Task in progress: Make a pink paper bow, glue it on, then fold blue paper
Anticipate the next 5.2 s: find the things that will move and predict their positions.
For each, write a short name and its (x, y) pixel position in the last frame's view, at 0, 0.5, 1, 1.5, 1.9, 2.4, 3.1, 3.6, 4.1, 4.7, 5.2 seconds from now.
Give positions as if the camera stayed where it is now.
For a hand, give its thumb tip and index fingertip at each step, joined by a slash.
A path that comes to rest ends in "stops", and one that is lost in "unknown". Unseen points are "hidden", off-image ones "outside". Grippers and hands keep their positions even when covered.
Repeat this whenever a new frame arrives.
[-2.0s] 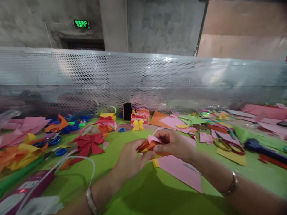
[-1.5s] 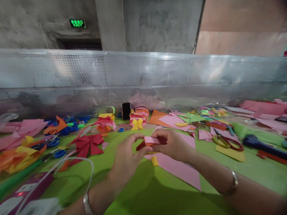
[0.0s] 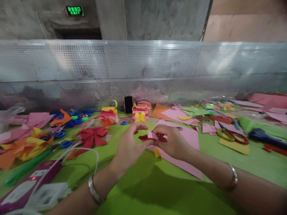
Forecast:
orange paper bag with yellow stripe and pink trim: (152, 139) (141, 126) (143, 132) (142, 137) (145, 139) (145, 144) (144, 140) (147, 139) (147, 139) (147, 136) (145, 136)
left hand: (154, 140)/(149, 130) (134, 123)/(132, 121) (130, 127)/(131, 124) (133, 127)/(136, 126) (137, 129)/(139, 129) (140, 132)/(140, 132) (140, 134)/(138, 129) stops
right hand: (150, 141)/(158, 144) (155, 122)/(153, 123) (154, 124)/(148, 126) (158, 133)/(149, 131) (158, 130)/(150, 131) (156, 133)/(146, 133) (150, 130)/(154, 135) (150, 132)/(160, 136) (153, 133)/(157, 134) (152, 133)/(157, 135) (151, 131)/(154, 132)

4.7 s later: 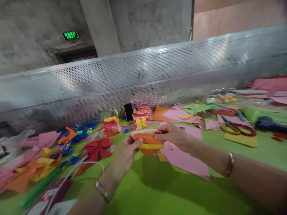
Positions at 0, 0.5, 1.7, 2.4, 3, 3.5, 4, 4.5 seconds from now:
orange paper bag with yellow stripe and pink trim: (149, 143) (147, 142) (143, 135) (147, 144) (148, 135) (146, 136) (142, 141) (144, 139)
small metal thread snips: (182, 128) (182, 128) (182, 128) (182, 128) (182, 128) (182, 128) (182, 128) (169, 129)
left hand: (143, 139)/(141, 134) (141, 139)/(140, 135) (141, 137)/(142, 138) (143, 136)/(143, 134) (149, 144)/(148, 138) (146, 142)/(145, 139) (143, 139)/(142, 138) (143, 137)/(144, 134)
right hand: (153, 139)/(158, 140) (152, 137)/(155, 138) (155, 126)/(156, 129) (153, 134)/(154, 141) (152, 138)/(154, 137) (151, 137)/(155, 141) (162, 117)/(160, 120) (176, 131)/(173, 130)

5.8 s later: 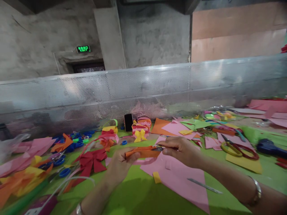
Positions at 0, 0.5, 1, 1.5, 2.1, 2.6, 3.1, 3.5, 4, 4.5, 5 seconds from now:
orange paper bag with yellow stripe and pink trim: (143, 153) (143, 154) (145, 156) (145, 156) (146, 158) (148, 161) (148, 162) (149, 163) (150, 164) (152, 166) (154, 165)
small metal thread snips: (162, 148) (163, 150) (164, 151) (164, 151) (164, 152) (162, 155) (162, 155) (160, 157) (159, 158) (158, 161) (164, 145)
left hand: (141, 152)/(145, 147) (142, 152)/(146, 148) (143, 154)/(146, 149) (143, 155)/(147, 152) (145, 157)/(149, 155) (148, 160)/(154, 156) (148, 160)/(153, 158) (150, 163)/(156, 160) (153, 166)/(157, 164) (155, 167)/(159, 165) (153, 164)/(157, 162)
right hand: (162, 150)/(155, 147) (162, 152)/(157, 153) (161, 154)/(154, 150) (161, 155)/(154, 152) (161, 158)/(154, 155) (159, 161)/(157, 164) (160, 161)/(158, 164) (159, 162)/(160, 167) (157, 167)/(156, 169) (157, 171)/(153, 171) (159, 148)/(159, 155)

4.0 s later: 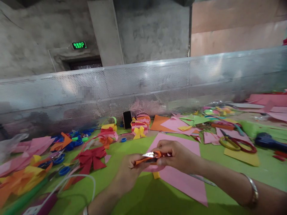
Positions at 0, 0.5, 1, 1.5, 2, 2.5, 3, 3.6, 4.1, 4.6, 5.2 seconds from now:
orange paper bag with yellow stripe and pink trim: (149, 161) (150, 162) (153, 162) (140, 146) (151, 156) (131, 148) (129, 149) (130, 151) (131, 152) (131, 153) (134, 154)
small metal thread snips: (157, 155) (156, 157) (162, 141) (168, 142) (167, 148) (155, 146) (159, 150) stops
small orange paper offcut: hidden hidden (161, 141) hidden hidden hidden hidden (169, 142) stops
left hand: (151, 162)/(155, 160) (153, 164)/(157, 161) (152, 160)/(156, 158) (135, 156)/(149, 144) (148, 156)/(137, 138) (136, 149)/(133, 143) (136, 148)/(133, 141) (136, 149)/(135, 144) (137, 150)/(136, 145) (136, 151)/(135, 143) (140, 152)/(140, 143)
right hand: (155, 163)/(154, 165) (155, 167)/(151, 167) (157, 144)/(157, 151) (158, 140)/(159, 148) (159, 154)/(171, 155) (154, 149)/(152, 151) (153, 153)/(151, 154) (153, 157)/(150, 158) (153, 156)/(150, 158) (153, 153)/(151, 158) (152, 153)/(148, 156)

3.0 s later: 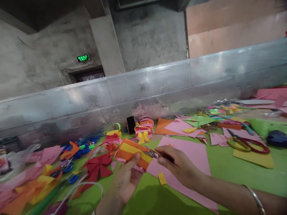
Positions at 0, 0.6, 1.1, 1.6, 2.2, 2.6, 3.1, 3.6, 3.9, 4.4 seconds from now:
orange paper bag with yellow stripe and pink trim: (134, 155) (135, 157) (135, 158) (136, 159) (138, 160) (139, 161) (141, 162) (143, 164) (142, 159) (156, 178)
small metal thread snips: (161, 155) (160, 158) (159, 158) (160, 156) (158, 156) (158, 156) (159, 157) (158, 155) (181, 130) (203, 144)
left hand: (141, 154)/(137, 146) (141, 154)/(140, 150) (141, 155)/(140, 150) (141, 156)/(139, 148) (145, 157)/(144, 148) (146, 159)/(142, 149) (148, 159)/(144, 148) (150, 160)/(148, 151) (149, 160)/(147, 153) (163, 180)/(158, 162)
right hand: (158, 158)/(155, 159) (158, 162)/(155, 163) (157, 161)/(155, 163) (158, 158)/(156, 163) (156, 158)/(153, 161) (156, 158)/(152, 163) (156, 158)/(155, 165) (157, 156)/(155, 164) (182, 134)/(179, 133) (158, 157)/(153, 155)

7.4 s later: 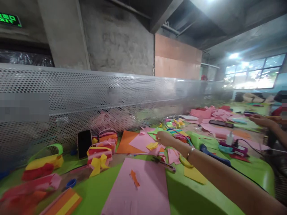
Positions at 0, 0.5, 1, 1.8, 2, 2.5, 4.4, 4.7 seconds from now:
pink paper bow: hidden hidden (114, 187) outside outside outside outside outside

